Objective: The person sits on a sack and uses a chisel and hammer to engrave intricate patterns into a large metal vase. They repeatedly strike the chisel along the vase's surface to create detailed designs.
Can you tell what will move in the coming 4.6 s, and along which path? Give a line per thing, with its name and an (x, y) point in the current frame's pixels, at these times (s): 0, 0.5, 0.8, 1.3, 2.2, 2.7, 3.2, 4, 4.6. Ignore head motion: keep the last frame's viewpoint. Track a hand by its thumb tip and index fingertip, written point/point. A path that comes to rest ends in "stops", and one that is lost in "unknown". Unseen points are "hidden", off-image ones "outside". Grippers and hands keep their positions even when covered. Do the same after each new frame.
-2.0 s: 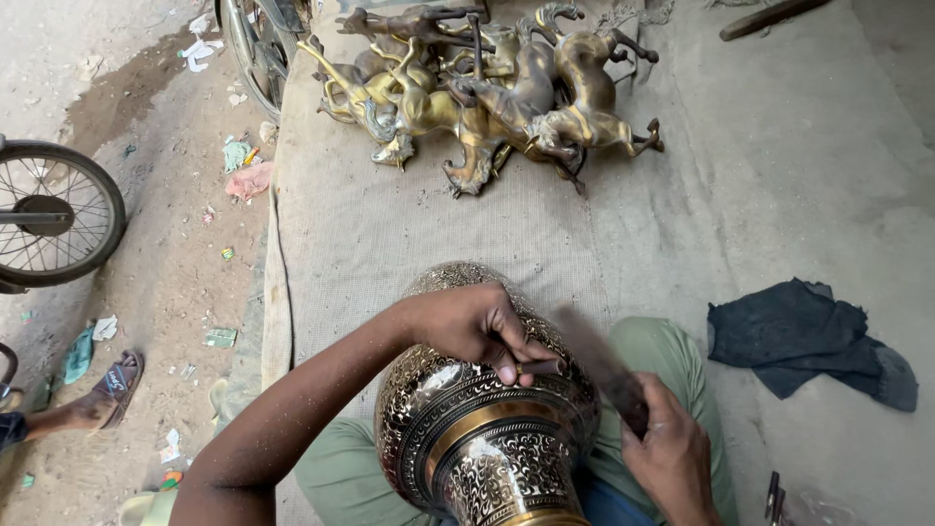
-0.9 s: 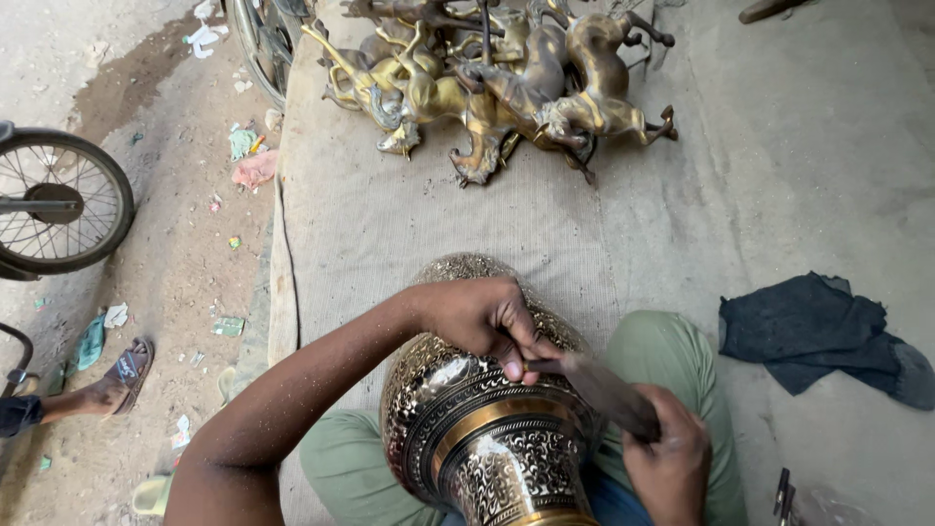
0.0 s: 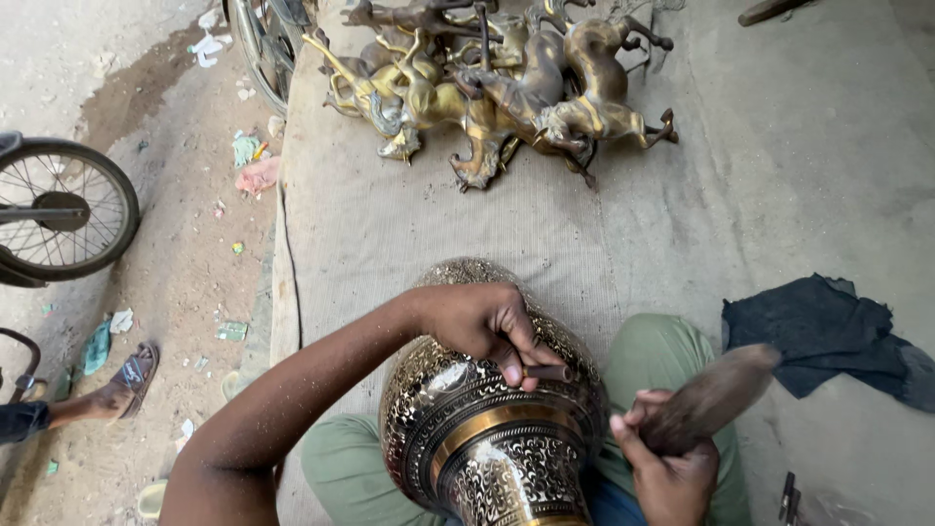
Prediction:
small metal chisel: (545, 373) (549, 369) (552, 364) (491, 310) (490, 332) (493, 334) (500, 333) stops
dark wooden mallet stick: (706, 402) (617, 386) (671, 390) (642, 362) (597, 293) (604, 314) (592, 310) stops
left hand: (518, 387)/(544, 382) (520, 384)/(545, 377) (528, 386)/(557, 372) (486, 339)/(501, 314) (488, 356)/(502, 335) (486, 358)/(500, 337) (487, 358)/(501, 339) (489, 354)/(502, 342) (492, 358)/(516, 326)
right hand: (624, 423)/(640, 393) (632, 417)/(644, 388) (629, 405)/(652, 376) (626, 407)/(650, 376) (600, 339)/(594, 299) (597, 344)/(602, 302) (607, 349)/(606, 310) (605, 344)/(605, 312) (624, 352)/(628, 323)

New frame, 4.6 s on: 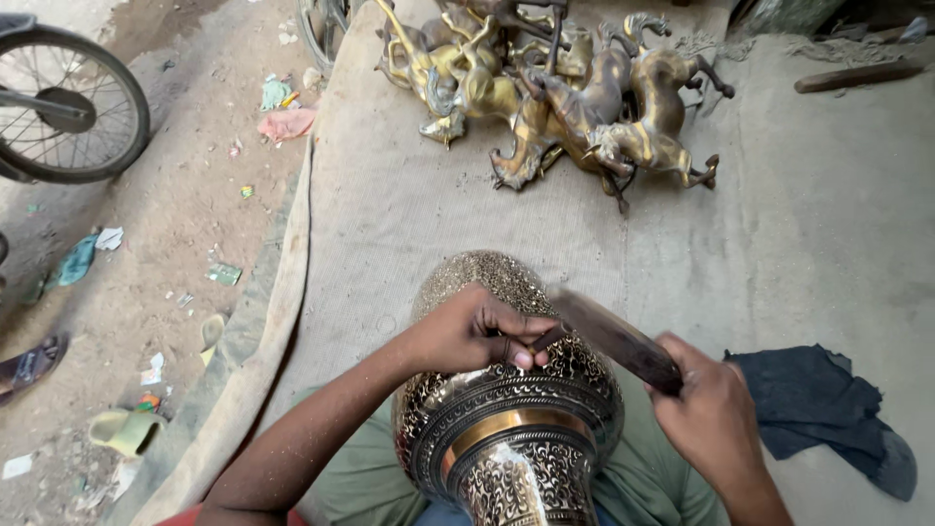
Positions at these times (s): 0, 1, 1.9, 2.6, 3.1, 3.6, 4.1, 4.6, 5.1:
small metal chisel: (546, 339) (551, 397) (554, 400) (556, 398) (560, 394) (543, 407) (536, 433) (536, 386) (533, 386)
dark wooden mallet stick: (618, 342) (675, 451) (712, 457) (635, 428) (644, 420) (710, 475) (686, 508) (629, 404) (641, 424)
engraved black and brass vase: (505, 392) (491, 390) (494, 385) (495, 389) (491, 390) (480, 383) (483, 383) (474, 380) (476, 380)
left hand: (529, 363)/(556, 337) (516, 408)/(561, 398) (517, 408)/(563, 402) (524, 404)/(570, 396) (526, 407)/(552, 400) (510, 414)/(567, 408) (502, 425)/(552, 446) (505, 403)/(554, 378) (504, 406)/(555, 380)
right hand: (644, 382)/(652, 355) (634, 433)/(663, 419) (634, 434)/(660, 422) (638, 438)/(653, 422) (636, 444)/(651, 427) (645, 458)/(676, 435) (639, 459)/(680, 458) (649, 450)/(671, 414) (641, 438)/(660, 404)

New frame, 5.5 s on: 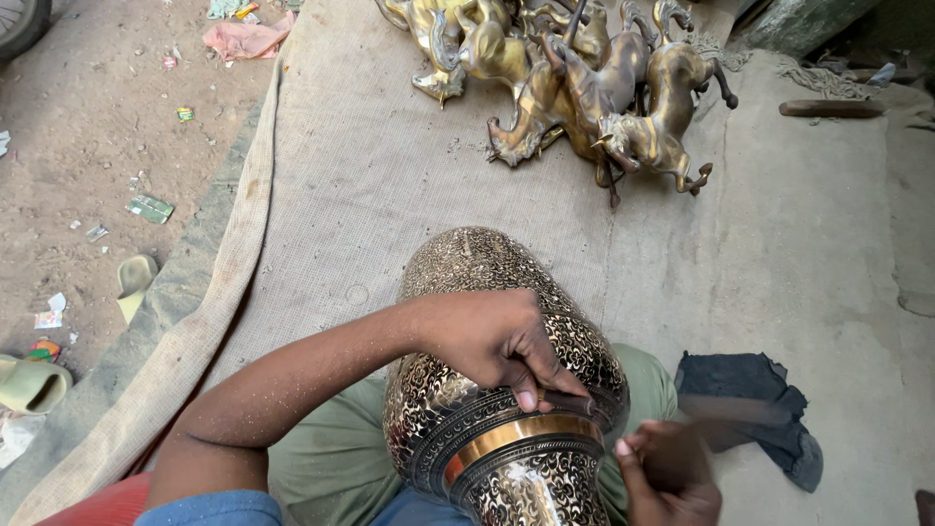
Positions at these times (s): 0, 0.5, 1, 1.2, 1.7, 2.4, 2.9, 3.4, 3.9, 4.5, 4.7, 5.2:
small metal chisel: (568, 403) (568, 405) (565, 403) (568, 403) (574, 397) (559, 379) (558, 385) (561, 386) (561, 385) (562, 384) (563, 388) (570, 386)
dark wooden mallet stick: (698, 443) (726, 461) (632, 440) (632, 440) (637, 418) (758, 419) (638, 412) (722, 422) (647, 416) (648, 418) (647, 410) (775, 433)
left hand: (531, 413)/(590, 397) (530, 413)/(589, 396) (533, 412)/(587, 398) (531, 412)/(582, 398) (542, 414)/(589, 396) (524, 397)/(578, 367) (523, 402)/(580, 381) (522, 397)/(577, 378) (524, 396)/(578, 380) (526, 394)/(578, 380) (528, 397)/(577, 383) (537, 402)/(591, 381)
right hand: (624, 449)/(652, 421) (626, 446)/(652, 422) (627, 448)/(649, 425) (633, 453)/(651, 426) (629, 442)/(650, 411) (652, 419)/(681, 386) (635, 426)/(653, 400) (632, 427)/(663, 397) (639, 426)/(673, 396) (652, 435)/(677, 403) (658, 427)/(677, 395) (643, 421)/(662, 397)

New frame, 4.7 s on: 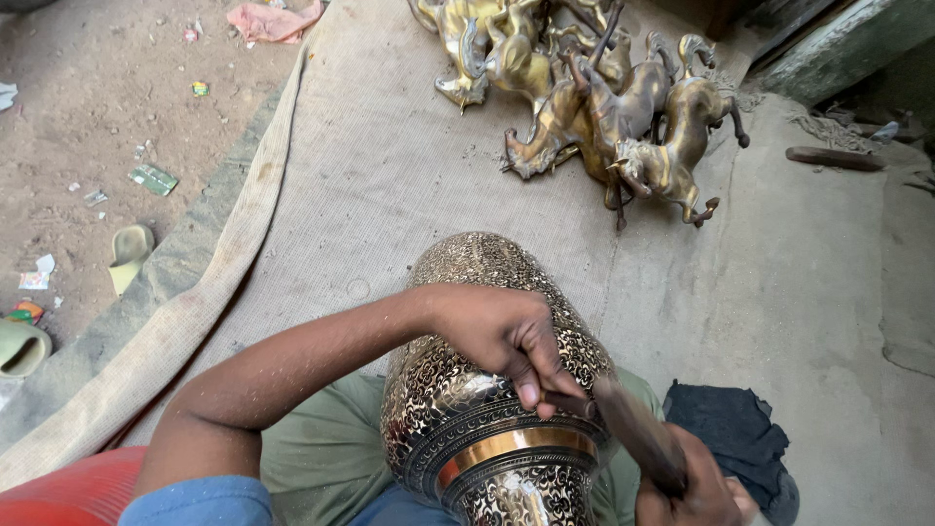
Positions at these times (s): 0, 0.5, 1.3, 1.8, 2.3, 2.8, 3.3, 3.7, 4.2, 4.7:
small metal chisel: (568, 403) (576, 402) (490, 341) (480, 346) (477, 352) (474, 353) (482, 349) (479, 332) (485, 337) (511, 385)
dark wooden mallet stick: (640, 434) (765, 469) (692, 260) (593, 323) (607, 276) (593, 336) (588, 300) (593, 285) (586, 316) (699, 360)
left hand: (533, 409)/(582, 400) (542, 415)/(597, 399) (488, 367)/(502, 324) (475, 369)/(494, 332) (470, 371)/(485, 337) (469, 365)/(487, 350) (473, 373)/(491, 339) (476, 364)/(485, 325) (482, 367)/(496, 329) (475, 379)/(526, 370)
right hand: (649, 452)/(671, 421) (635, 444)/(656, 422) (632, 342)/(635, 293) (635, 347)/(605, 310) (624, 351)/(603, 324) (639, 359)/(604, 337) (647, 358)/(615, 328) (627, 326)/(604, 297) (648, 358)/(626, 317) (638, 407)/(639, 361)

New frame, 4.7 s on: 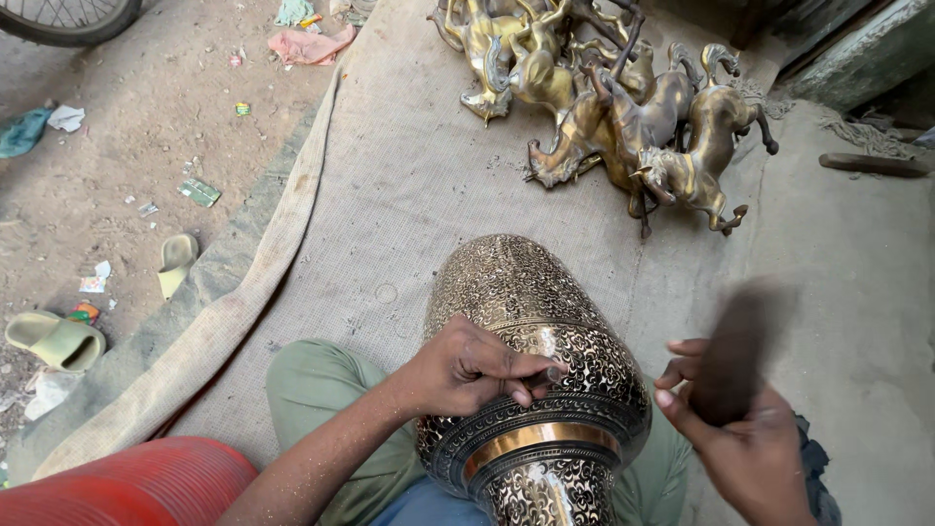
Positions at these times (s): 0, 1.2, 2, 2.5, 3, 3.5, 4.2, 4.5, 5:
small metal chisel: (544, 377) (550, 383) (553, 379) (556, 363) (559, 412) (562, 423) stops
dark wooden mallet stick: (735, 355) (755, 378) (709, 380) (739, 335) (650, 403) (738, 490) (707, 489) (738, 494) (704, 490)
engraved black and brass vase: (530, 381) (520, 382) (518, 381) (519, 384) (499, 383) (496, 379) stops
left hand: (508, 373)/(559, 362) (521, 392)/(559, 373) (529, 394)/(564, 367) (532, 373)/(565, 353) (528, 423)/(574, 408) (528, 432)/(581, 424) (526, 433)/(578, 431) stops
right hand: (672, 403)/(673, 357) (654, 416)/(661, 381) (650, 413)/(654, 373) (653, 375)/(669, 340) (662, 438)/(684, 410) (668, 470)/(697, 446) (661, 460)/(698, 452) (656, 470)/(677, 464) (674, 472)/(715, 453)

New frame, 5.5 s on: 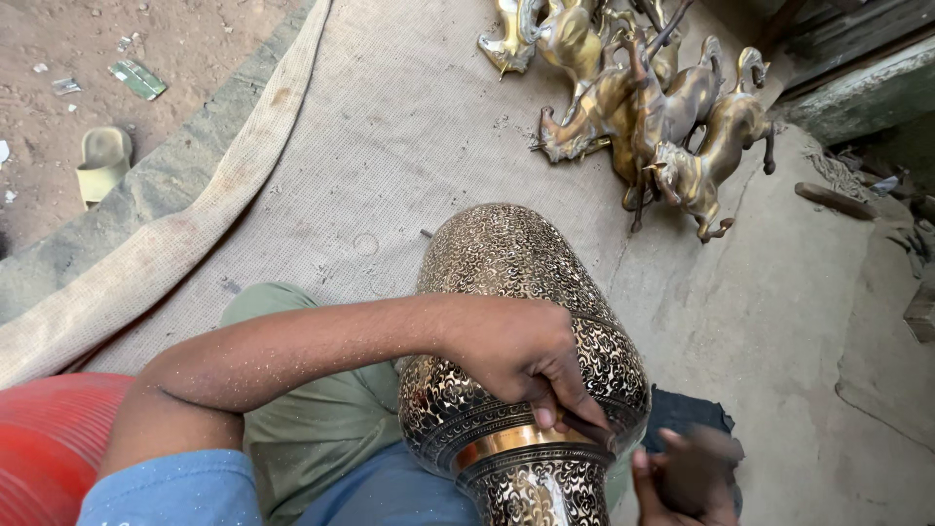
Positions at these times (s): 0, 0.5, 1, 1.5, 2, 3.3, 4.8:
small metal chisel: (589, 430) (582, 427) (569, 441) (545, 460) (570, 411) (569, 416) (580, 427)
dark wooden mallet stick: (697, 468) (674, 462) (721, 520) (626, 479) (640, 427) (778, 490) (692, 465)
left hand: (545, 431)/(607, 430) (536, 432)/(603, 433) (534, 439)/(590, 452) (519, 448)/(557, 472) (533, 426)/(586, 410) (531, 422)/(585, 414) (541, 426)/(599, 426)
right hand: (636, 464)/(669, 458) (632, 468)/(656, 452) (652, 480)/(685, 463) (650, 470)/(673, 470) (646, 452)/(670, 430) (649, 451)/(679, 428) (638, 450)/(663, 437)

